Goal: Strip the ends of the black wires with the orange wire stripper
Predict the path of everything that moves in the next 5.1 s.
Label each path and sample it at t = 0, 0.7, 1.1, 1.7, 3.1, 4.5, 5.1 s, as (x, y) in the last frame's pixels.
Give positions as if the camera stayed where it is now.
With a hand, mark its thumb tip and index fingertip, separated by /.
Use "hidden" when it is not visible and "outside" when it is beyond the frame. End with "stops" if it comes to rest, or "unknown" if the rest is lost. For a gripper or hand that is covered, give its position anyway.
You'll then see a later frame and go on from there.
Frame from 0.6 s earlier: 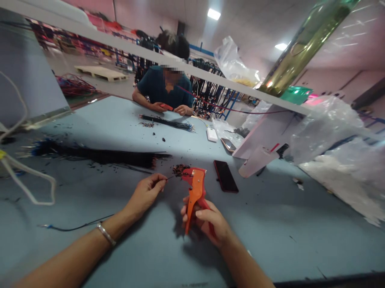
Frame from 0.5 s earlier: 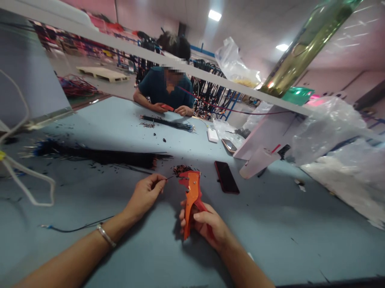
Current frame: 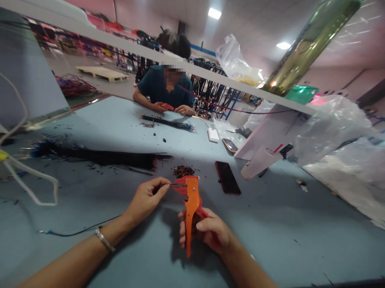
left hand: (177, 183)/(179, 186) (178, 187)/(179, 192) (177, 186)/(180, 190) (178, 187)/(182, 191) (179, 188)/(182, 194) stops
right hand: (205, 226)/(189, 214) (203, 224)/(189, 219) (203, 221)/(191, 216) (202, 223)/(191, 218) (200, 221)/(196, 225) (199, 221)/(195, 224) (198, 219)/(198, 226)

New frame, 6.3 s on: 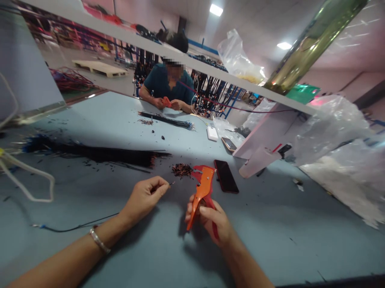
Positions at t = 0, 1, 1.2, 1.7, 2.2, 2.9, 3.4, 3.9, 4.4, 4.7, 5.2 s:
orange wire stripper: (203, 192) (182, 204) (182, 203) (183, 201) (183, 198) (207, 188) (197, 198) (192, 204) (190, 207) stops
single black wire with blue terminal: (110, 216) (105, 228) (105, 227) (107, 225) (102, 227) (96, 217) (107, 209) (113, 208) (115, 209) stops
left hand: (176, 183)/(174, 191) (185, 192)/(181, 195) (186, 195)/(184, 196) (190, 197)/(191, 200) (188, 192)/(180, 200) (166, 177)/(171, 177) (176, 181)/(176, 183) (177, 182)/(178, 187) (180, 184)/(179, 190) stops
right hand: (208, 206)/(200, 198) (192, 212)/(192, 193) (193, 210)/(193, 191) (195, 208)/(193, 195) (196, 206)/(195, 204) (211, 199)/(204, 192) (208, 210)/(195, 206) (202, 217)/(189, 214) (201, 219)/(189, 217) (200, 219)/(189, 218) (198, 219)/(192, 222)

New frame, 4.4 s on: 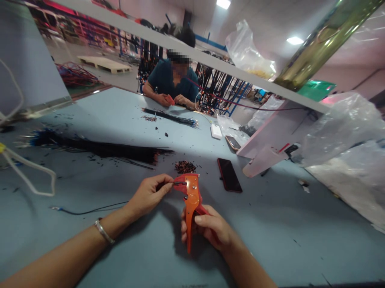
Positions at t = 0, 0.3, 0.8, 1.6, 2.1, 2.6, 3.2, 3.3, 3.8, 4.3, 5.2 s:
orange wire stripper: (192, 204) (193, 203) (194, 205) (194, 205) (194, 201) (198, 199) (198, 195) (197, 194) (187, 202) (183, 202) (184, 200)
single black wire with blue terminal: (118, 204) (119, 203) (120, 203) (120, 204) (121, 204) (117, 204) (116, 204) (117, 205) (122, 213) stops
left hand: (182, 181)/(181, 187) (182, 181)/(180, 188) (182, 182)/(181, 189) (179, 183)/(179, 189) (182, 181)/(181, 187) (179, 178)/(177, 185) (177, 178)/(176, 183) (178, 178)/(177, 184) (186, 186)/(183, 190) (191, 193)/(188, 193) (191, 197)/(191, 200)
right hand: (203, 217)/(191, 215) (203, 217)/(191, 215) (200, 217)/(194, 219) (196, 215)/(194, 220) (197, 209)/(198, 218) (203, 206)/(197, 211) (205, 207)/(195, 202) (203, 209)/(194, 202) (195, 212)/(195, 195) (195, 209)/(197, 191) (197, 207)/(196, 196)

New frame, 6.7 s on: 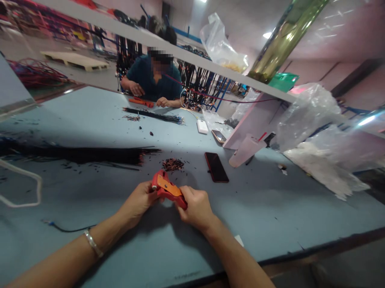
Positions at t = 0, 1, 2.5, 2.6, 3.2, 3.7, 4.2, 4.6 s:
orange wire stripper: (173, 192) (183, 190) (184, 196) (184, 196) (183, 199) stops
single black wire with blue terminal: (96, 225) (88, 219) (100, 213) (101, 212) stops
left hand: (177, 185)/(169, 196) (158, 174)/(161, 173) (164, 177)/(168, 179) (165, 178)/(168, 180) (168, 181)/(170, 186) stops
right hand: (186, 199)/(186, 193) (199, 197)/(195, 182) (195, 215)/(182, 204) (195, 215)/(182, 204) (192, 207)/(182, 209) (190, 207)/(186, 210) (188, 206)/(189, 212) (186, 206)/(189, 213)

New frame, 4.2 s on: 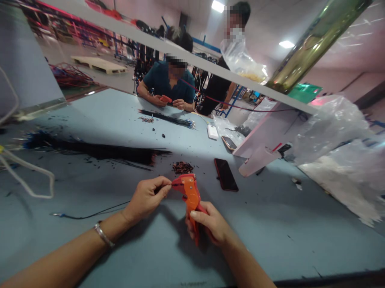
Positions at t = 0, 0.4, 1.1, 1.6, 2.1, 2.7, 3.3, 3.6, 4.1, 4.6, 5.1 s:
orange wire stripper: (193, 202) (192, 202) (201, 194) (198, 192) (182, 202) (182, 200) (183, 200) (183, 199) (183, 198) (183, 198) (209, 182)
single black wire with blue terminal: (119, 205) (118, 204) (116, 206) (119, 204) (122, 209) (126, 210) (127, 210) (126, 212) (125, 212) (125, 212) (114, 205)
left hand: (178, 184)/(178, 190) (178, 183)/(178, 189) (177, 181)/(178, 186) (177, 180)/(180, 180) (183, 189)/(182, 190) (183, 198)/(182, 199) (187, 196)/(188, 199) (187, 196)/(184, 201) (188, 195)/(182, 200) (189, 193)/(182, 199) (177, 180)/(176, 182)
right hand: (197, 210)/(197, 216) (195, 210)/(197, 217) (204, 199)/(201, 204) (204, 210)/(195, 198) (199, 210)/(195, 189) (197, 206)/(194, 187) (197, 207)/(193, 194) (197, 207)/(194, 199) (197, 209)/(195, 204) (197, 208)/(196, 204) (208, 194)/(206, 187)

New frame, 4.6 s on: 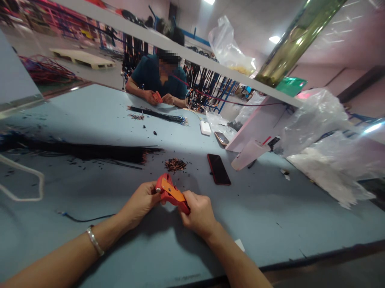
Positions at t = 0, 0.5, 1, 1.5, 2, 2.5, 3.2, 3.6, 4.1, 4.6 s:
orange wire stripper: (176, 196) (202, 179) (202, 179) (194, 184) (202, 183) (209, 191) (189, 192) (198, 189) (187, 196) (183, 201)
single black wire with blue terminal: (112, 215) (101, 208) (108, 203) (95, 204) (74, 196) (102, 188) (104, 191) (107, 188) (116, 189) (119, 192)
left hand: (181, 190)/(175, 197) (168, 178)/(168, 181) (170, 177)/(170, 181) (155, 164)/(155, 165) (145, 168)/(146, 169) (162, 170)/(161, 173) (159, 172)/(164, 172) (161, 175)/(166, 175) (166, 177)/(169, 181) (169, 180)/(168, 188)
right hand: (191, 204)/(189, 201) (200, 191)/(199, 184) (202, 192)/(200, 184) (199, 196)/(197, 184) (219, 190)/(215, 176) (228, 198)/(220, 185) (200, 207)/(188, 197) (201, 209)/(192, 192) (197, 211)/(184, 201) (194, 220)/(180, 208)

